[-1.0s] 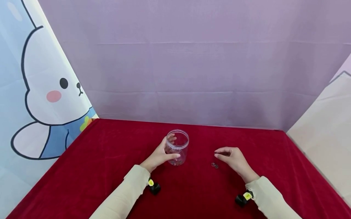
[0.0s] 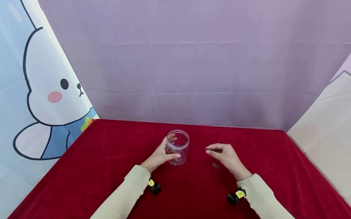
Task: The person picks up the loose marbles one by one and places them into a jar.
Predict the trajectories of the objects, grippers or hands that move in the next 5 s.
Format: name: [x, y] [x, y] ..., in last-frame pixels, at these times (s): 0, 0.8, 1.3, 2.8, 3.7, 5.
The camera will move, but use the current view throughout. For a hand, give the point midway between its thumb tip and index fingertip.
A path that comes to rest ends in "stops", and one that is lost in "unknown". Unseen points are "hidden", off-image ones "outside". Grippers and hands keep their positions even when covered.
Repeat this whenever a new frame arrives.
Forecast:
clear glass marble: [206, 150] [203, 146] [200, 144] [194, 137] [186, 136] hidden
right hand: [205, 151] [202, 147] [199, 145] [193, 138] [185, 137] [186, 136]

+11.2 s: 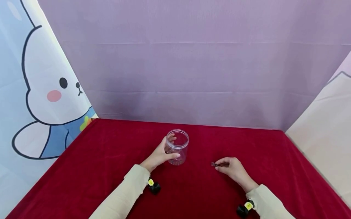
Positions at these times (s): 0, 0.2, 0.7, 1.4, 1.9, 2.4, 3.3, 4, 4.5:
clear glass marble: [216, 165] [216, 165] [216, 164] [216, 163] [213, 160] [210, 158] [206, 156] [204, 155] [202, 154]
right hand: [215, 168] [215, 167] [215, 166] [215, 165] [211, 162] [209, 159] [205, 158] [203, 156] [201, 156]

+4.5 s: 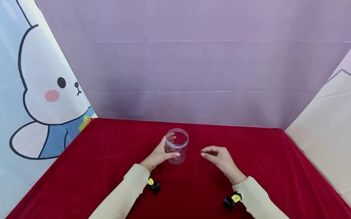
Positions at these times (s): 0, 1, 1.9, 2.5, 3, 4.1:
clear glass marble: [202, 152] [199, 148] [197, 140] [194, 135] [192, 134] [187, 132]
right hand: [201, 154] [198, 149] [196, 141] [193, 136] [191, 134] [185, 133]

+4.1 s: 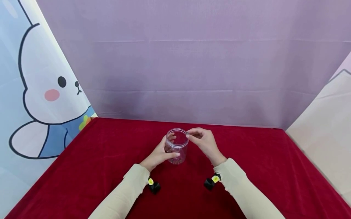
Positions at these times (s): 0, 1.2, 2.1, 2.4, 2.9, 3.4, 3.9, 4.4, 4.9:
right hand: [185, 134] [185, 135] [196, 143] [199, 146] [204, 151] [208, 155] [209, 158] [210, 160] [210, 162]

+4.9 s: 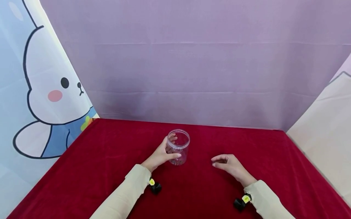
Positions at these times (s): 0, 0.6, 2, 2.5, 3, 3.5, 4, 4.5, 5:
clear glass marble: [214, 164] [214, 164] [213, 164] [214, 163] [214, 161] [214, 157] [212, 153] [208, 149] [204, 141]
right hand: [211, 163] [212, 165] [212, 165] [212, 164] [213, 162] [212, 158] [211, 154] [206, 150] [201, 144]

